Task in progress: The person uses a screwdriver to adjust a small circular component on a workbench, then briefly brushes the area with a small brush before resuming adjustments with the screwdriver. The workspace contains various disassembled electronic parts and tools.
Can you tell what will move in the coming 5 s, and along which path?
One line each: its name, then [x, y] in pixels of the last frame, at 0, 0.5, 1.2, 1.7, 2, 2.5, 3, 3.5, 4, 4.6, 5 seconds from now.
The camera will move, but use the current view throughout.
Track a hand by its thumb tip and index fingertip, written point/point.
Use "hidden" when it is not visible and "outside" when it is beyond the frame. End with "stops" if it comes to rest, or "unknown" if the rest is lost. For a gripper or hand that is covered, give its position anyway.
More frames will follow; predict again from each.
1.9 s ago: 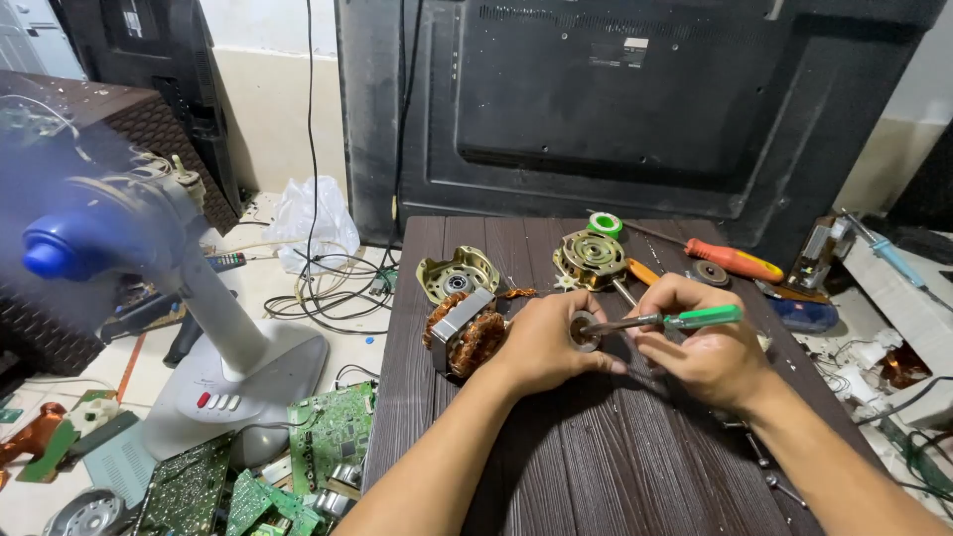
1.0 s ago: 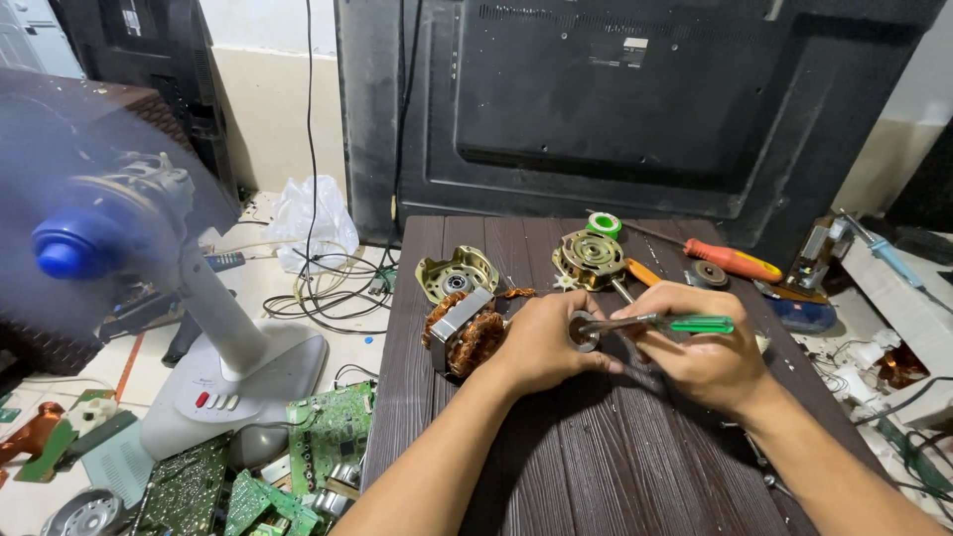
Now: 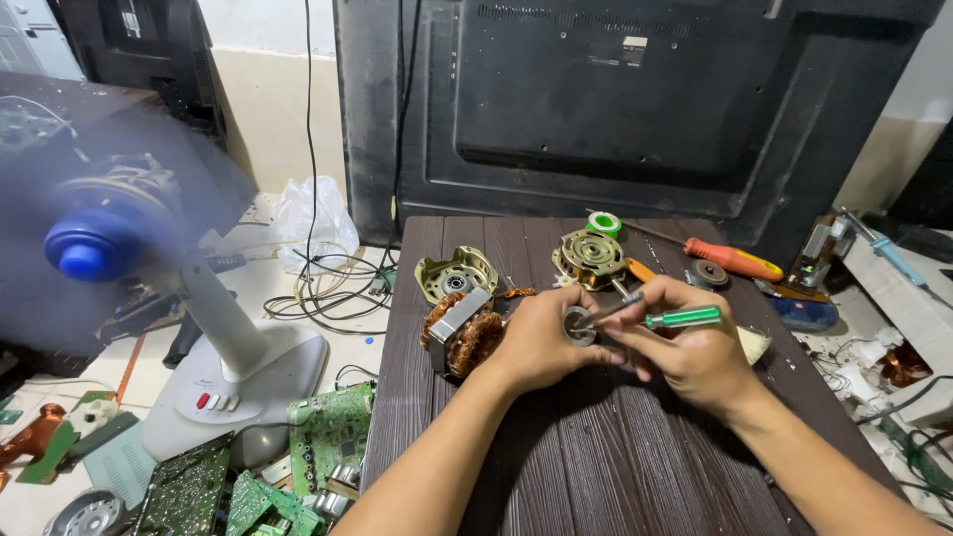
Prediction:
green-handled screwdriver: [661, 320] [671, 321] [665, 329] [665, 340] [667, 334] [658, 316] [664, 318] [662, 323] [662, 315] [654, 319] [662, 318]
left hand: [622, 363]/[597, 322] [618, 372]/[601, 328] [598, 369]/[597, 337] [599, 362]/[597, 332] [610, 359]/[601, 329] [613, 360]/[595, 324] [613, 372]/[599, 332] [608, 371]/[598, 334] [613, 365]/[600, 329] [617, 358]/[598, 316] [614, 373]/[598, 328]
right hand: [608, 333]/[622, 326] [623, 330]/[641, 329] [620, 348]/[629, 357] [628, 351]/[622, 369] [636, 336]/[626, 346] [607, 331]/[629, 328] [609, 319]/[625, 323] [608, 331]/[622, 337] [612, 329]/[621, 329] stops

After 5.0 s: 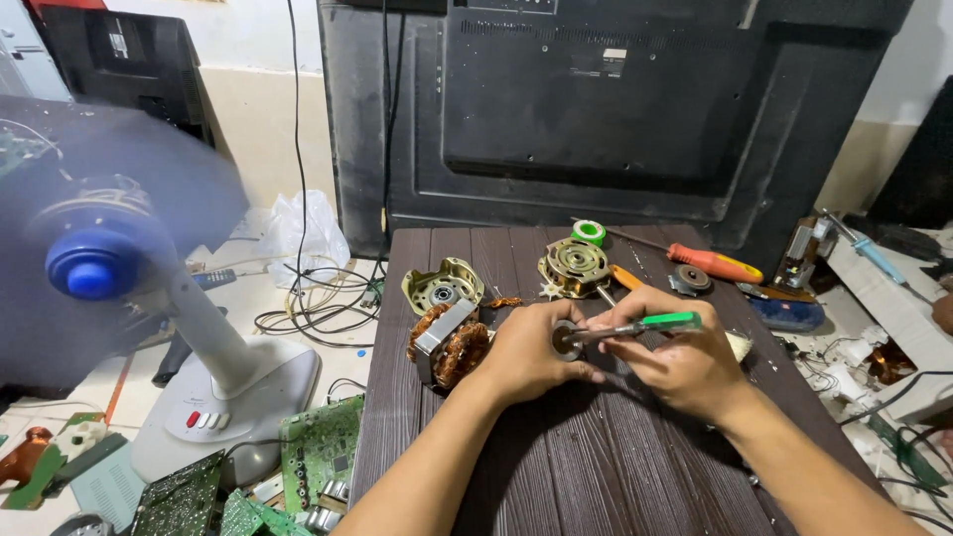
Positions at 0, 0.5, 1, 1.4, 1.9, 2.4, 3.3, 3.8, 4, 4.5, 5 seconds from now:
metal motor rotor with shaft: [569, 338] [575, 346] [565, 330] [558, 318] [562, 328] [562, 331] [564, 333] [563, 334] [563, 334] [564, 333] [571, 339]
left hand: [601, 379]/[584, 335] [597, 384]/[586, 339] [600, 359]/[590, 324] [605, 355]/[573, 318] [588, 360]/[574, 319] [589, 361]/[583, 321] [584, 362]/[585, 325] [584, 362]/[585, 325] [585, 362]/[585, 324] [586, 364]/[586, 325] [576, 375]/[594, 333]
right hand: [589, 335]/[603, 337] [585, 337]/[609, 338] [597, 330]/[618, 328] [614, 331]/[633, 332] [593, 343]/[600, 332] [595, 348]/[609, 344] [606, 331]/[621, 329] [595, 338]/[613, 336] [599, 336]/[615, 336] [605, 331]/[621, 330] [604, 328]/[621, 324]

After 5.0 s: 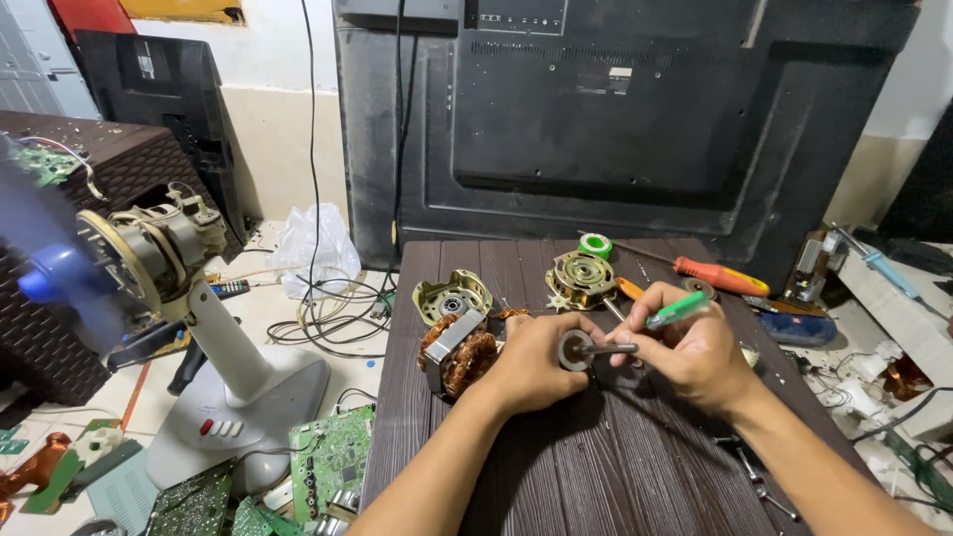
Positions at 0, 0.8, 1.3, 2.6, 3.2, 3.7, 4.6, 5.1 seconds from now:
left hand: [583, 385]/[601, 344] [582, 396]/[596, 359] [583, 395]/[597, 360] [582, 394]/[595, 357] stops
right hand: [610, 340]/[627, 335] [608, 353]/[626, 345] [604, 350]/[621, 343] [611, 340]/[627, 337] [597, 342]/[615, 343] [598, 340]/[616, 341] [596, 345]/[612, 342] [592, 349]/[609, 348]

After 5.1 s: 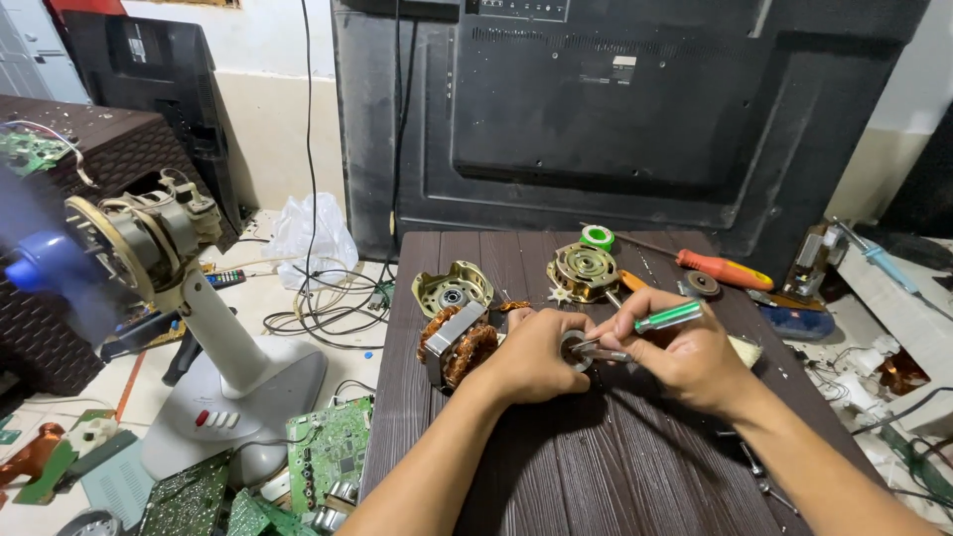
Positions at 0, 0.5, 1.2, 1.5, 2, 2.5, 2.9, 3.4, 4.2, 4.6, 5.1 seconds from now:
metal motor rotor with shaft: [579, 350] [579, 348] [580, 350] [580, 349] [580, 349] [581, 349] [580, 348] [581, 349] [577, 350] [580, 347] [569, 330]
green-handled screwdriver: [646, 325] [653, 321] [661, 316] [662, 320] [665, 331] [650, 342] [640, 342] [646, 340] [650, 339] [646, 347] [650, 331]
left hand: [585, 387]/[591, 354] [585, 385]/[595, 350] [587, 386]/[600, 345] [586, 388]/[600, 353] [587, 387]/[598, 350] [586, 385]/[597, 350] [585, 383]/[598, 345] [587, 383]/[599, 347] [585, 387]/[596, 357] [589, 384]/[596, 350] [594, 359]/[597, 321]
right hand: [596, 341]/[613, 341] [600, 340]/[616, 339] [615, 335]/[631, 331] [611, 345]/[627, 338] [617, 350]/[633, 344] [600, 353]/[614, 353] [605, 352]/[612, 346] [603, 358]/[614, 346] [596, 349]/[615, 359] [614, 353]/[623, 361] [597, 348]/[619, 350]

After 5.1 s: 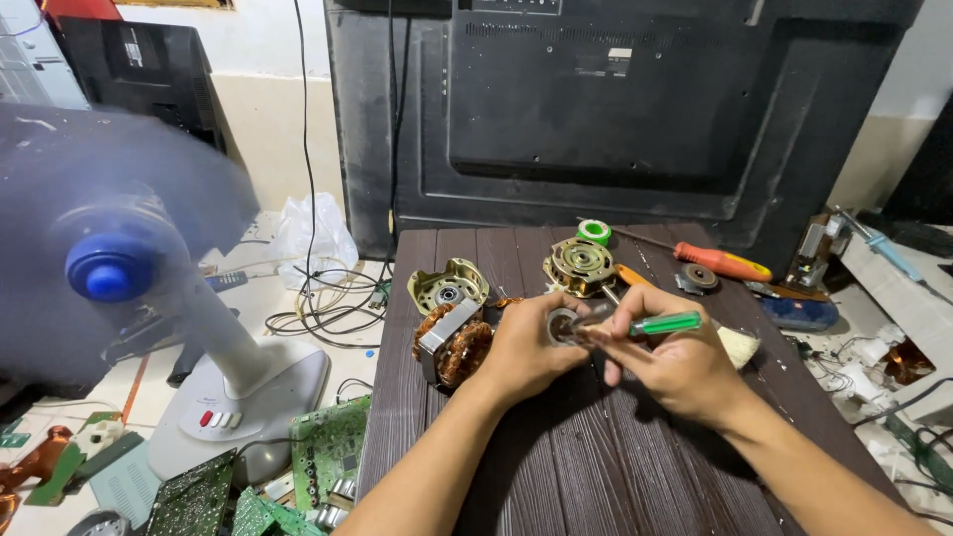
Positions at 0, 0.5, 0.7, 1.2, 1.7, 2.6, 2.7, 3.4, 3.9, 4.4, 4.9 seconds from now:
metal motor rotor with shaft: [564, 326] [572, 336] [574, 338] [574, 339] [575, 338] [570, 330] [570, 332] [576, 326] [576, 321] [586, 335] [587, 341]
green-handled screwdriver: [643, 326] [638, 323] [638, 332] [642, 338] [643, 330] [633, 325] [635, 316] [651, 304] [652, 303] [660, 300] [658, 311]
left hand: [590, 355]/[593, 317] [592, 367]/[592, 331] [590, 373]/[594, 338] [587, 371]/[595, 339] [591, 371]/[590, 337] [587, 364]/[579, 321] [588, 365]/[583, 322] [609, 355]/[596, 307] [617, 361]/[590, 308] [622, 379]/[596, 335] [609, 382]/[606, 337]
right hand: [590, 344]/[613, 346] [590, 343]/[616, 343] [599, 354]/[617, 350] [606, 351]/[625, 360] [604, 337]/[609, 339] [589, 330]/[603, 337] [585, 332]/[601, 335] [608, 311]/[620, 312] [607, 306]/[621, 304] [616, 313]/[631, 297] [610, 323]/[623, 318]

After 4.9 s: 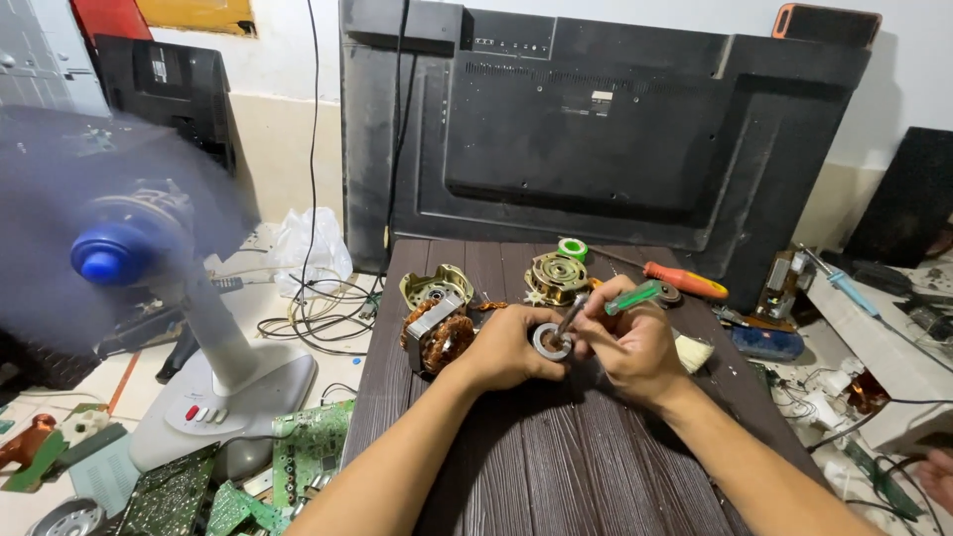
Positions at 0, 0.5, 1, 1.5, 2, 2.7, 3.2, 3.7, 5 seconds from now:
metal motor rotor with shaft: [554, 338] [543, 327] [549, 330] [546, 332] [544, 338] [543, 341] [551, 333] [554, 320] [552, 317]
green-handled screwdriver: [614, 307] [609, 311] [613, 311] [615, 310] [615, 310] [611, 322] [616, 312] [623, 305] [588, 367]
orange-handled paintbrush: [683, 347] [683, 347] [683, 347] [683, 347] [683, 347] [683, 347] [683, 347] [683, 347] [629, 290]
left hand: [571, 375]/[572, 335] [572, 356]/[562, 326] [576, 359]/[549, 325] [570, 364]/[546, 325] [562, 377]/[554, 332] [554, 373]/[565, 345] [570, 378]/[561, 319] [576, 356]/[564, 305] [581, 347]/[558, 307]
right hand: [572, 316]/[584, 313] [565, 320]/[578, 319] [569, 314]/[583, 316] [569, 314]/[582, 314] [570, 320]/[588, 319] [559, 334]/[578, 334] [576, 323]/[587, 318] [577, 316]/[591, 312] [583, 301]/[594, 298]

